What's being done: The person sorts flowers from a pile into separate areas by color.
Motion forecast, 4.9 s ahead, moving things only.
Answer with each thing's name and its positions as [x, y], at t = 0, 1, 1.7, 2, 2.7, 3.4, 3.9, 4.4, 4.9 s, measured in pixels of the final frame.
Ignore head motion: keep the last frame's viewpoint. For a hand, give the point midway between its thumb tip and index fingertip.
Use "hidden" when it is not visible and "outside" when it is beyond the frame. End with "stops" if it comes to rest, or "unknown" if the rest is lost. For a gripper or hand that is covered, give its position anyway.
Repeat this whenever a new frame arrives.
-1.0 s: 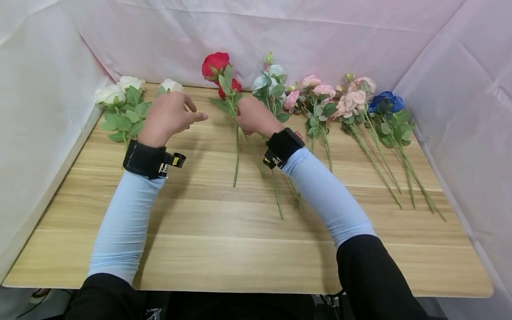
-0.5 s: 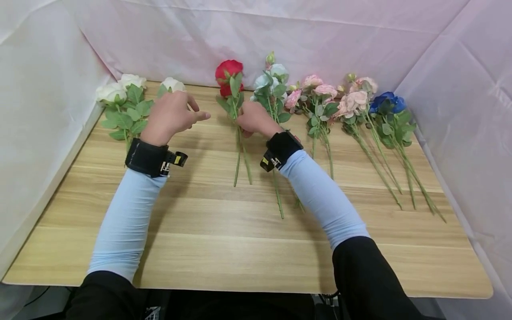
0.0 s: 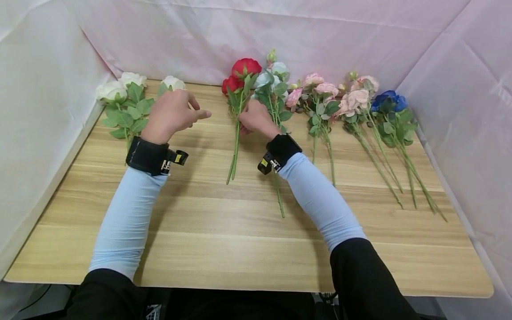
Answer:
white rose: [168, 88] [168, 88] [168, 88] [168, 88] [168, 88] [164, 115] [173, 96] [179, 90] [237, 110]
left hand: [204, 112] [204, 113] [223, 124] [203, 113] [159, 132] [155, 124] [165, 101] [175, 97] [232, 117]
right hand: [241, 121] [250, 127] [286, 125] [288, 125] [287, 125] [287, 125] [286, 126] [284, 126] [262, 132]

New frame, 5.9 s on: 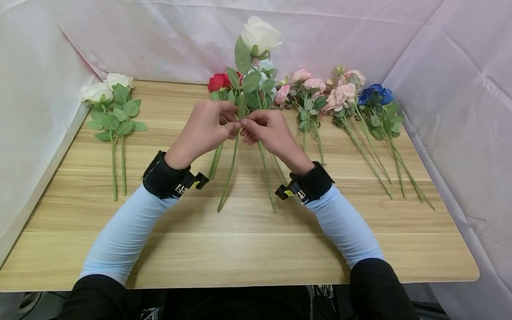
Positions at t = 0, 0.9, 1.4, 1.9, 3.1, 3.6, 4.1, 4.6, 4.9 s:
white rose: [242, 108] [247, 111] [202, 107] [191, 119] stops
left hand: [240, 121] [211, 104] [173, 90] [175, 90] [192, 99] [212, 112] [187, 107] [119, 123] [122, 134]
right hand: [241, 123] [247, 121] [200, 107] [190, 117] [216, 115] [260, 122] [270, 116] stops

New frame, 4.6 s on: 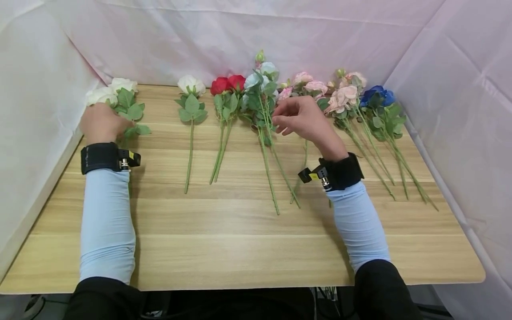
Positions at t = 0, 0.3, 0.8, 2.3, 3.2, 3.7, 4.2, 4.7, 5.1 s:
white rose: [130, 119] [130, 121] [130, 116] [128, 99] [131, 105] [128, 103] [150, 94] [202, 95] [248, 112]
large white rose: [103, 100] [103, 100] [103, 100] [138, 123] [140, 125] [122, 139] stops
left hand: [125, 126] [127, 137] [125, 129] [127, 101] [130, 107] [126, 101] [147, 91] [203, 101] [243, 122]
right hand: [273, 118] [272, 119] [272, 120] [270, 119] [269, 121] [269, 121] [269, 121] [262, 121] [251, 121]

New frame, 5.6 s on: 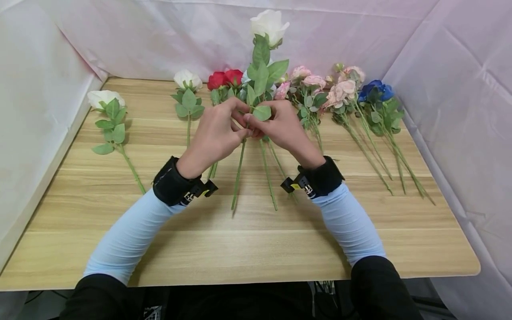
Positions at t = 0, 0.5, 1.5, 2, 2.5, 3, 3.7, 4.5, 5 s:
white rose: [251, 108] [253, 109] [176, 103] [164, 116] [167, 120] stops
left hand: [248, 120] [251, 119] [138, 68] [132, 67] [136, 67] [147, 72] [181, 88] [91, 123] [99, 132]
right hand: [246, 120] [249, 118] [172, 110] [162, 120] [167, 123] [176, 107] [254, 112] stops

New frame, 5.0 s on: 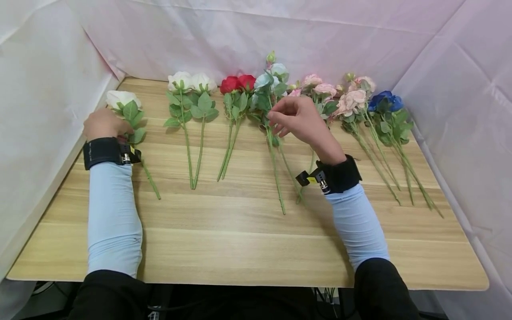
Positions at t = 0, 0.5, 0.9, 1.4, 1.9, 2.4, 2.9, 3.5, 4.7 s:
large white rose: [134, 139] [135, 138] [128, 124] [126, 114] [158, 107] [210, 121] [237, 130] [252, 130] [191, 107]
left hand: [119, 130] [122, 130] [113, 112] [116, 95] [151, 87] [212, 103] [239, 115] [250, 122] [156, 86]
right hand: [269, 115] [268, 115] [269, 115] [270, 115] [269, 116] [255, 123] [244, 123] [251, 117] [187, 90]

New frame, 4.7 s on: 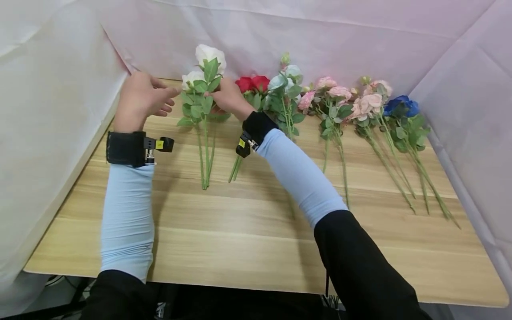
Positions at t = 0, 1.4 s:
large white rose: [206, 108] [207, 119]
left hand: [174, 87] [199, 98]
right hand: [202, 91] [240, 112]

